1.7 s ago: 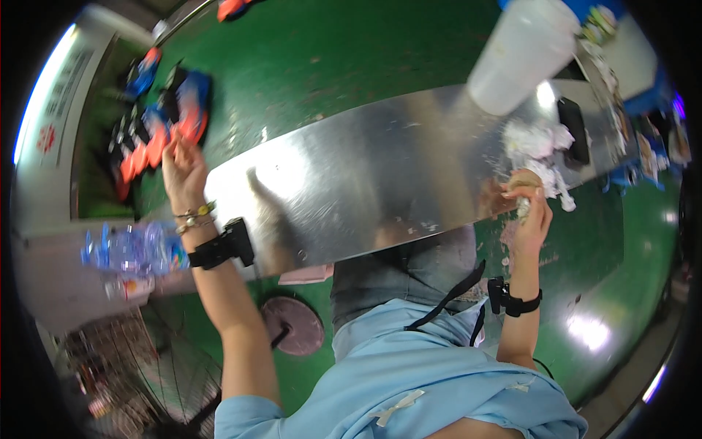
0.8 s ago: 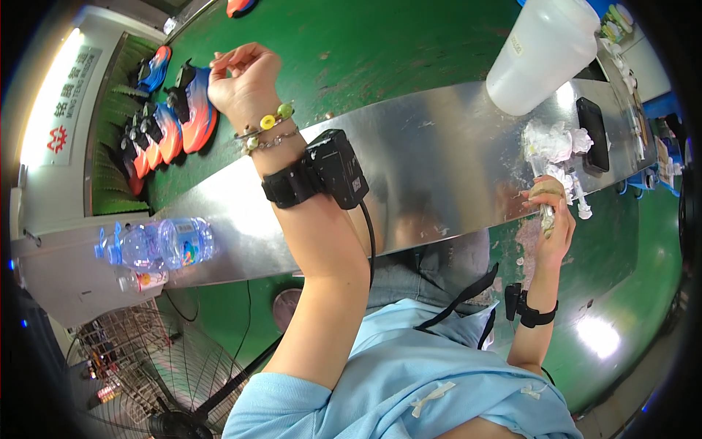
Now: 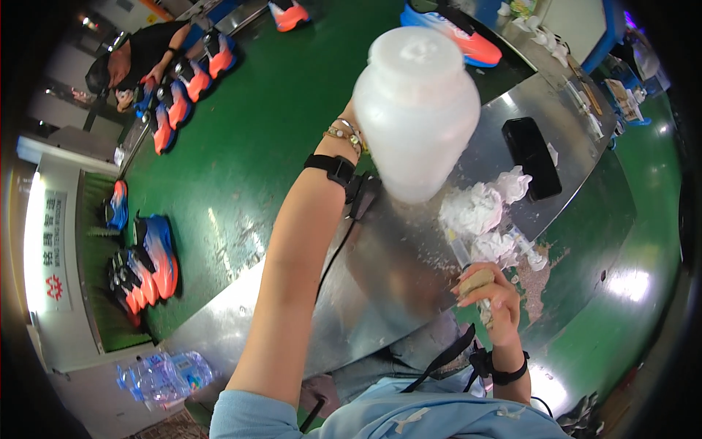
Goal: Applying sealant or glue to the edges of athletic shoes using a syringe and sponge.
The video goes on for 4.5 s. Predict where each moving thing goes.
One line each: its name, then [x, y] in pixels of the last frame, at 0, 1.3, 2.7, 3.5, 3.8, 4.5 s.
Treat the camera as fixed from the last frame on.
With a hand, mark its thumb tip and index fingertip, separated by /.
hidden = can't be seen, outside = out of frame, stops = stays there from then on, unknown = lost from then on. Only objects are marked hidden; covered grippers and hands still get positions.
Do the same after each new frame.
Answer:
clear syringe with yellow tip: [462, 255] [468, 254] [466, 260] [385, 357] [343, 423] [345, 385]
tan sponge block: [476, 282] [486, 283] [483, 277] [441, 398] outside [406, 417]
coral and blue athletic shoe: [452, 36] [449, 38] [291, 280] [296, 373] [303, 380] [301, 366]
left hand: [382, 73]/[394, 75] [418, 28]/[445, 13] [214, 236]/[220, 242] [265, 386]/[234, 351] [279, 425]/[245, 364] [280, 392]/[245, 348]
right hand: [499, 298]/[465, 300] [508, 292]/[472, 305] [501, 291]/[472, 293] [510, 415]/[434, 411] outside [480, 417]/outside

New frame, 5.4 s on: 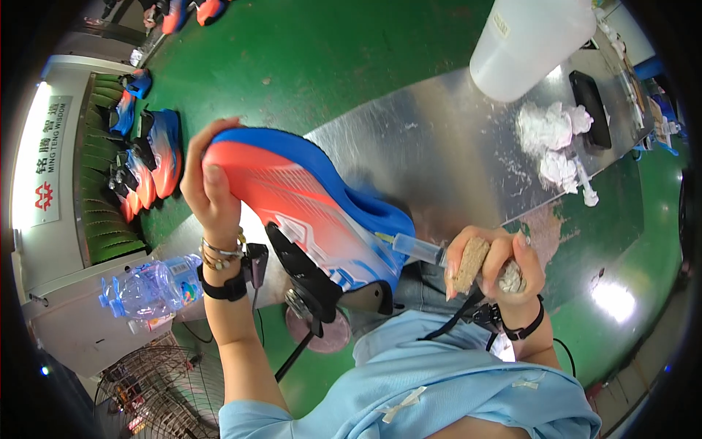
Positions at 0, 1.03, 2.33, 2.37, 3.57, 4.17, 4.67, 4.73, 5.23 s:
clear syringe with yellow tip: [420, 250] [416, 228] [459, 300] [461, 302] [508, 268] [496, 256] [550, 215] [555, 201] [543, 161]
tan sponge block: [471, 264] [446, 252] [501, 329] [504, 332] [528, 333] [508, 318] [555, 268] [562, 252] [555, 190]
coral and blue athletic shoe: [307, 219] [311, 220] [364, 254] [361, 253] [387, 211] [386, 207] [343, 155] [301, 130] [172, 130]
left hand: [206, 165]/[224, 125] [227, 247]/[242, 246] [403, 331]/[414, 281] [404, 331]/[416, 279] [433, 212]/[455, 181] [429, 183]/[453, 171] [374, 125]/[391, 122] [312, 113]/[336, 107] [180, 133]/[191, 128]
right hand: [530, 230]/[489, 291] [499, 238]/[456, 281] [559, 320]/[510, 353] [562, 326]/[512, 356] [575, 367]/[514, 364] [540, 348]/[499, 337] [584, 314]/[544, 288] [591, 293]/[550, 272] [582, 207]/[553, 210]

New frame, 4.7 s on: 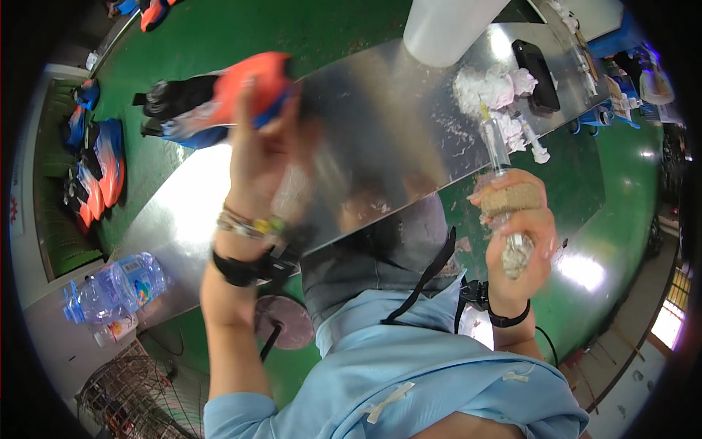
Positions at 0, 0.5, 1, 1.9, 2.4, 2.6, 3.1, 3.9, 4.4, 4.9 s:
clear syringe with yellow tip: [495, 145] [483, 118] [484, 114] hidden hidden hidden [495, 201] [400, 171] [357, 177] [375, 211]
tan sponge block: [511, 199] [500, 145] [506, 137] [502, 150] [491, 137] [485, 139] [582, 257] [514, 205] [423, 195] [431, 228]
coral and blue athletic shoe: [217, 101] [117, 133] stops
coral and blue athletic shoe: hidden hidden hidden outside [284, 215] [277, 231] [308, 236] [287, 192] [264, 180] [262, 189]
left hand: [237, 90]/[263, 83] [126, 135]/[136, 129] outside outside [180, 158]/[191, 147] [172, 217]/[175, 206] [312, 218]/[256, 121] [237, 177]/[210, 80] [163, 114]/[178, 80] [151, 113]/[162, 91]
right hand: [554, 240]/[501, 224] [532, 160]/[500, 167] [538, 153]/[502, 162] [526, 164]/[499, 174] [505, 146]/[485, 161] [496, 149]/[479, 163] [652, 245]/[580, 279] [604, 156]/[539, 252] [488, 155]/[453, 229] [497, 190]/[455, 257]

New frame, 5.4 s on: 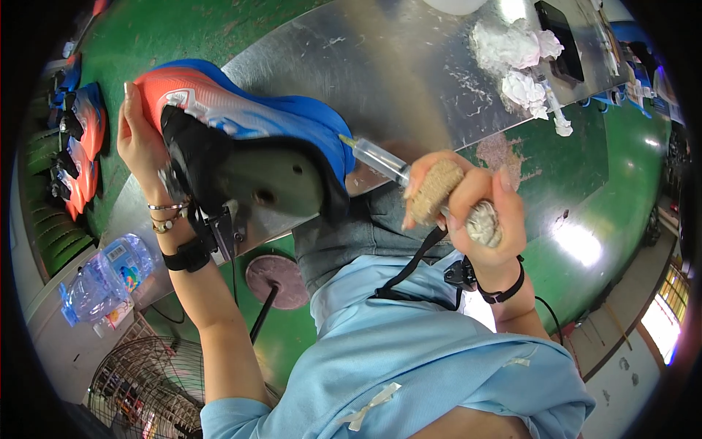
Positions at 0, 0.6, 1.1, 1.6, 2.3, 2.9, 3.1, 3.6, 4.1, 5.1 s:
clear syringe with yellow tip: [382, 161] [356, 150] [354, 185] [380, 229] [493, 226] [502, 197] [505, 186] [480, 177] [528, 92] hidden
tan sponge block: [434, 191] [398, 178] [396, 211] [427, 256] [540, 283] [535, 265] [537, 261] [496, 265] [531, 124] [503, 44]
coral and blue athletic shoe: [247, 143] [259, 169] [290, 184] [297, 176] [317, 145] [323, 129] [323, 110] [304, 75] [161, 53] [105, 100]
left hand: [132, 93]/[137, 80] [190, 244]/[203, 235] [294, 282]/[292, 246] [339, 268]/[351, 222] [387, 204]/[403, 146] [411, 147]/[419, 102] [410, 119]/[416, 84] [392, 75]/[411, 70] [169, 45]/[201, 34] [468, 213]/[484, 192]
right hand: [503, 172]/[455, 221] [479, 164]/[424, 209] [476, 185]/[423, 237] [525, 258]/[459, 242] [611, 297]/[544, 323] [609, 300]/[525, 319] [606, 305]/[520, 316] [551, 317]/[482, 298] [552, 153]/[519, 152] [537, 34]/[490, 57]

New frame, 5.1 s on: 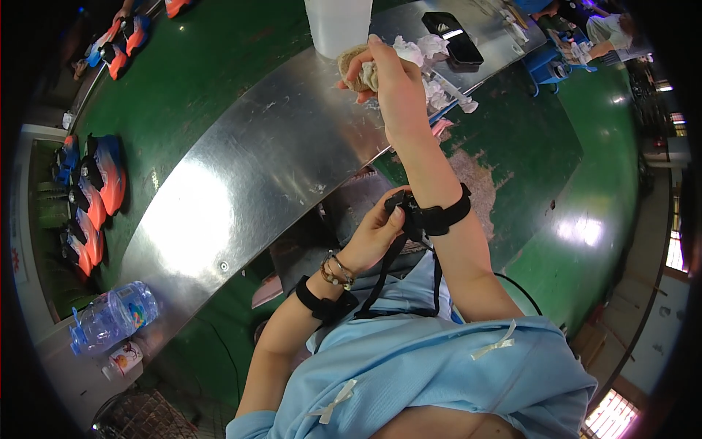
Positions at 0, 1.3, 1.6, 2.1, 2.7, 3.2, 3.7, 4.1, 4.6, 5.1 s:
clear syringe with yellow tip: hidden [328, 47] [372, 70] [382, 72] [393, 75] [410, 81] [405, 89] [400, 96] [342, 183] [297, 174]
tan sponge block: [353, 64] [323, 85] [340, 87] [367, 91] [398, 98] [414, 103] [391, 107] [404, 113] [451, 203] [387, 177]
coral and blue athletic shoe: hidden hidden outside outside outside outside [232, 217] [214, 245] [180, 254] [165, 227]
left hand: [401, 207]/[414, 189] [403, 191]/[426, 183] [365, 230]/[373, 215] [212, 214]/[219, 197] outside outside/[259, 5] [189, 152]/[198, 134] [157, 239]/[143, 224] [211, 208]/[187, 159] [214, 221]/[188, 150]
right hand: [372, 43]/[351, 77] [313, 113]/[326, 105] [351, 120]/[364, 116] [363, 101]/[377, 113] [400, 107]/[402, 117] [416, 118]/[411, 126] [398, 117]/[391, 130] [414, 110]/[401, 128] [594, 158]/[457, 278] [509, 91]/[416, 243]

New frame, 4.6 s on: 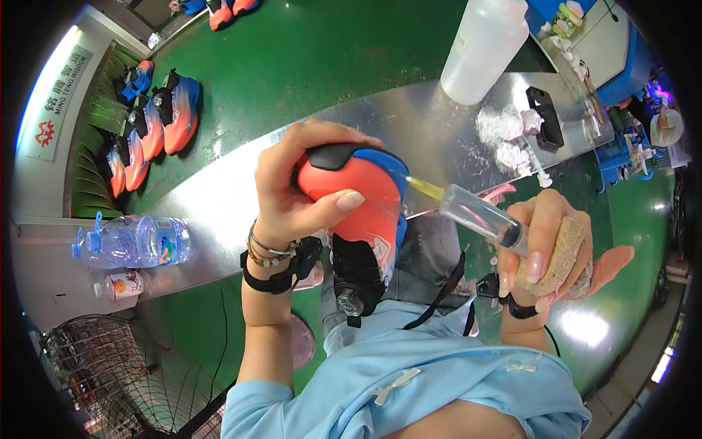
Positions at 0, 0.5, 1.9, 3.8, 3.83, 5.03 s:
clear syringe with yellow tip: [483, 217] [445, 195] [416, 227] [420, 257] [423, 258] [468, 231]
tan sponge block: [555, 256] [523, 225] [453, 244] [454, 277] [459, 280] [490, 278]
coral and blue athletic shoe: [356, 225] [351, 192] [315, 202] [337, 236] [338, 234] [385, 177]
left hand: [359, 193]/[348, 136] [361, 206]/[354, 128] [239, 115]/[248, 106] [352, 304]/[368, 275] [356, 303]/[373, 272] [406, 192]/[419, 170]
right hand: [638, 248]/[548, 308] [612, 198]/[531, 277] [500, 222]/[466, 272] [509, 260]/[456, 300] [517, 263]/[461, 304] [540, 300]/[475, 307]

